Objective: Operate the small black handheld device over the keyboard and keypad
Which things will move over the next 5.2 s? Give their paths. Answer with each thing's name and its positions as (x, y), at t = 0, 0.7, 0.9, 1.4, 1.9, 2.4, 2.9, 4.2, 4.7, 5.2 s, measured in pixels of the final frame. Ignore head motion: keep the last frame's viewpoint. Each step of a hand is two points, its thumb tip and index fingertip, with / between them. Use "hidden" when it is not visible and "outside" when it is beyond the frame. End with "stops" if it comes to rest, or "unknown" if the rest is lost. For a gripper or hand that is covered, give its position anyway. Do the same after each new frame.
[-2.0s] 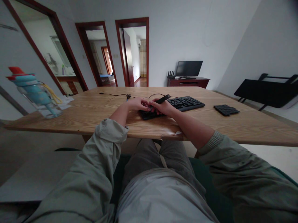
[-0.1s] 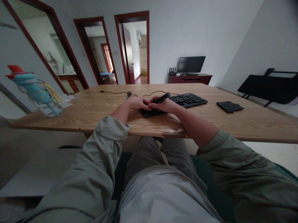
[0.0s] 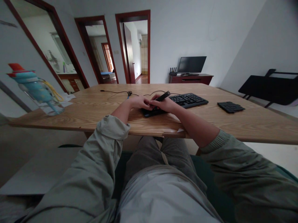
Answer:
black handheld keycap puller tool: (162, 97) (162, 97) (163, 97) (160, 95) (154, 93) (153, 92) (148, 90) (137, 86) (130, 86) (124, 85)
small black keycap: hidden hidden hidden hidden hidden hidden hidden (153, 104) (223, 80) (255, 104)
left hand: (150, 110)/(152, 109) (151, 109)/(154, 107) (151, 108)/(154, 105) (155, 101)/(157, 98) (152, 100)/(155, 97) (153, 99)/(152, 99) (153, 92)/(151, 96) (143, 82)/(142, 93) unknown
right hand: (149, 103)/(151, 103) (151, 99)/(152, 101) (151, 99)/(152, 100) (153, 96)/(155, 98) (151, 108)/(151, 109) (149, 107)/(150, 106) (152, 108)/(150, 108) (151, 109)/(151, 106) (221, 84)/(221, 81) (254, 108)/(257, 107)

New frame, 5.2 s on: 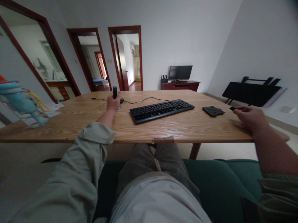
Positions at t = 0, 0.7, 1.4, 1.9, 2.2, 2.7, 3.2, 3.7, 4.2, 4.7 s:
black handheld keycap puller tool: (115, 94) (117, 94) (117, 94) (116, 94) (116, 94) (118, 94) (124, 94) (127, 91) (145, 93) (165, 97)
black wired keyboard: (162, 110) (162, 110) (162, 110) (162, 110) (162, 110) (162, 110) (161, 109) (155, 112) (147, 114) (147, 114)
small black keycap: (232, 108) (227, 112) (222, 115) (220, 114) hidden hidden hidden hidden hidden hidden
left hand: (120, 92)/(119, 100) (122, 94)/(119, 101) (122, 93)/(120, 100) (122, 93)/(119, 100) (122, 94)/(119, 100) (123, 94)/(121, 101) (130, 93)/(128, 99) (132, 89)/(130, 96) (152, 93)/(152, 99) (158, 110)/(156, 107)

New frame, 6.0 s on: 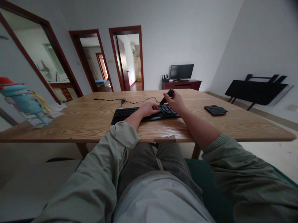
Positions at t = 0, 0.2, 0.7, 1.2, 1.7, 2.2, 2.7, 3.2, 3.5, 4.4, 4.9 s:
black handheld keycap puller tool: (167, 97) (167, 97) (167, 98) (168, 99) (167, 95) (163, 95) (161, 94) (160, 93) (159, 93) (166, 94) (164, 94)
left hand: (159, 112)/(158, 112) (159, 112)/(158, 112) (159, 112)/(156, 111) (161, 112)/(158, 110) (149, 98)/(147, 102) (146, 105)/(147, 105) (148, 108)/(148, 108) stops
right hand: (164, 93)/(167, 97) (164, 93)/(167, 97) (164, 95)/(165, 99) (164, 93)/(164, 97) (160, 95)/(161, 98) (157, 97)/(158, 100) (156, 96)/(156, 99) (155, 95)/(156, 98) (155, 96)/(157, 99) (159, 95)/(160, 98) (158, 96)/(159, 99)

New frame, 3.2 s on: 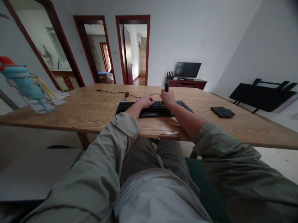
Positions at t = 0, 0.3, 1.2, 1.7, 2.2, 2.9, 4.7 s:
black handheld keycap puller tool: (167, 89) (167, 89) (174, 91) (171, 90) (168, 90) (178, 87) hidden
left hand: (153, 104)/(153, 103) (153, 104)/(153, 104) (153, 104)/(153, 103) (153, 103)/(153, 103) (155, 103)/(154, 103) (156, 102)/(155, 102) (160, 99)/(159, 99)
right hand: (162, 91)/(162, 94) (162, 91)/(163, 95) (166, 91)/(167, 94) (165, 92)/(165, 95) (163, 92)/(163, 96) (170, 86)/(169, 91) unknown

